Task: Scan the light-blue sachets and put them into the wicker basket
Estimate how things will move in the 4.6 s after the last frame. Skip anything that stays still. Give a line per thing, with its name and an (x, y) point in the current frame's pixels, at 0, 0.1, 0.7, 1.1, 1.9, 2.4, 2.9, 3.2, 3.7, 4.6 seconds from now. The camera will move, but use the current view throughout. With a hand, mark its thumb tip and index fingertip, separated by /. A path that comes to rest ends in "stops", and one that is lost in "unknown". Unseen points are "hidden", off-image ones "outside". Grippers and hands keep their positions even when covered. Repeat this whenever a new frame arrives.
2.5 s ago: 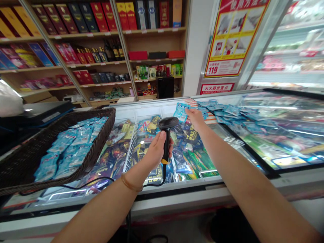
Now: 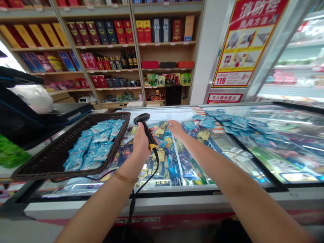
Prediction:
black handheld barcode scanner: (145, 127) (155, 127) (168, 136) (169, 135) (170, 136) (178, 137) (181, 139) (182, 140) (145, 122) (101, 129)
light-blue sachet: (190, 126) (190, 126) (187, 129) (185, 128) (185, 125) (188, 121) (187, 120) (187, 121) (160, 120) hidden
left hand: (139, 120)/(148, 126) (151, 121)/(158, 128) (167, 131)/(170, 139) (167, 131)/(171, 138) (169, 132)/(173, 141) (178, 135)/(180, 143) (182, 139)/(182, 146) (183, 141)/(181, 148) (142, 115)/(149, 125) (91, 119)/(105, 126)
right hand: (169, 126)/(166, 123) (178, 127)/(177, 122) (182, 131)/(188, 128) (183, 130)/(185, 123) (185, 125)/(185, 128) (187, 120)/(193, 126) (187, 118)/(192, 125) (187, 118)/(192, 125) (162, 116)/(167, 121) (137, 124)/(140, 122)

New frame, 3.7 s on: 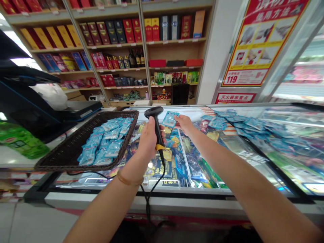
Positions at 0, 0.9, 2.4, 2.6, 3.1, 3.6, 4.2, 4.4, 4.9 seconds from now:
black handheld barcode scanner: (156, 121) (114, 127) (182, 137) (183, 138) (185, 138) (191, 139) (194, 140) (194, 140) (174, 130)
light-blue sachet: (218, 124) (218, 124) (197, 126) (194, 126) (207, 117) (201, 120) (197, 119) (197, 120) (189, 124)
left hand: (153, 114)/(160, 124) (104, 117)/(117, 124) (184, 133)/(183, 142) (185, 135)/(184, 143) (187, 136)/(186, 144) (194, 139)/(191, 147) (198, 142)/(194, 149) (198, 142)/(194, 149) (175, 125)/(177, 135)
right hand: (171, 116)/(176, 120) (146, 122)/(149, 120) (196, 129)/(201, 127) (194, 130)/(199, 125) (204, 121)/(207, 120) (199, 116)/(201, 122) (198, 117)/(201, 123) (198, 117)/(200, 122) (188, 118)/(192, 123)

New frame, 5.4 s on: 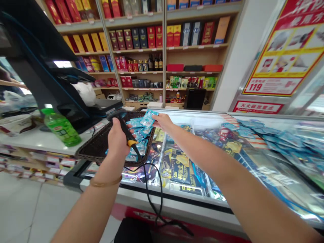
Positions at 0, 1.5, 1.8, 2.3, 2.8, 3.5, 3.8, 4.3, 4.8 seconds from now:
black handheld barcode scanner: (122, 124) (197, 137) (201, 139) (204, 143) (212, 143) (219, 145) (216, 144) (148, 118) (124, 124)
light-blue sachet: (229, 126) (229, 125) (213, 130) (209, 132) (214, 125) (214, 123) (213, 124) (172, 119) hidden
left hand: (115, 114)/(126, 122) (198, 134)/(198, 143) (204, 136)/(202, 145) (208, 139)/(204, 147) (216, 143)/(212, 150) (225, 147)/(215, 152) (222, 145)/(214, 151) (143, 110)/(151, 117) (116, 118)/(127, 122)
right hand: (149, 116)/(153, 117) (223, 130)/(226, 130) (210, 135)/(210, 135) (206, 133)/(211, 130) (215, 124)/(217, 125) (216, 122)/(213, 125) (214, 123)/(212, 126) (173, 118)/(176, 117) (158, 118)/(159, 115)

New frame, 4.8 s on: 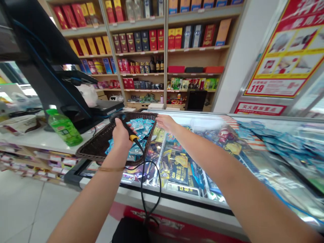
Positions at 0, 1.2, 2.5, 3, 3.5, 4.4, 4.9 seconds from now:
black handheld barcode scanner: (123, 124) (201, 141) (226, 147) (228, 148) (220, 144) (134, 120) (192, 128)
light-blue sachet: hidden (225, 135) hidden (225, 126) hidden hidden hidden
left hand: (116, 118)/(126, 122) (203, 134)/(203, 144) (232, 149)/(223, 154) (233, 151)/(225, 157) (225, 143)/(218, 150) (128, 115)/(137, 118) (188, 122)/(195, 130)
right hand: (157, 119)/(158, 116) (221, 135)/(224, 133) unknown

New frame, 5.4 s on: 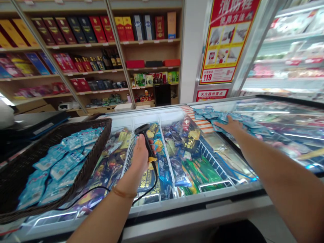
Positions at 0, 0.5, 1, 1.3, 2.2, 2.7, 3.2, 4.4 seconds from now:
black handheld barcode scanner: (145, 136) (149, 138) (153, 139) (155, 139) (158, 140) (168, 142) (167, 143) (105, 128)
bunch of light-blue sachets: (225, 124) (207, 122) (195, 122) (194, 123) (199, 125) stops
light-blue sachet: hidden hidden hidden (189, 123) (184, 122) (172, 118) (172, 119) (139, 125)
left hand: (142, 131)/(149, 139) (147, 132)/(152, 141) (153, 135)/(157, 144) (155, 137)/(159, 144) (157, 137)/(160, 144) (170, 144)/(170, 150) (168, 143)/(169, 151) (99, 119)/(114, 130)
right hand: (215, 122)/(228, 116) (196, 127)/(205, 119) (189, 122)/(192, 121) (189, 126)/(198, 119) (186, 123)/(188, 121) (174, 120)/(176, 119) (172, 121)/(176, 119) (140, 124)/(142, 120)

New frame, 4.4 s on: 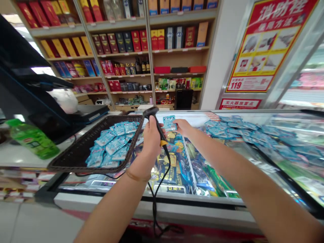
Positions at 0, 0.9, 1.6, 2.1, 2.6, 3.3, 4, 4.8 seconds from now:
black handheld barcode scanner: (154, 119) (162, 128) (181, 138) (183, 139) (195, 141) (198, 141) (198, 142) (170, 129)
light-blue sachet: hidden hidden (214, 125) (211, 127) (198, 123) (197, 119) (196, 120) hidden
left hand: (153, 112)/(159, 122) (160, 122)/(166, 130) (180, 133)/(183, 140) (183, 134)/(184, 143) (198, 140)/(195, 149) (202, 143)/(197, 150) (202, 144)/(197, 150) (171, 123)/(173, 133)
right hand: (170, 122)/(173, 119) (179, 126)/(177, 125) (211, 128)/(217, 130) (211, 131)/(215, 127) (199, 120)/(200, 122) (198, 116)/(197, 120) (198, 116)/(201, 122) unknown

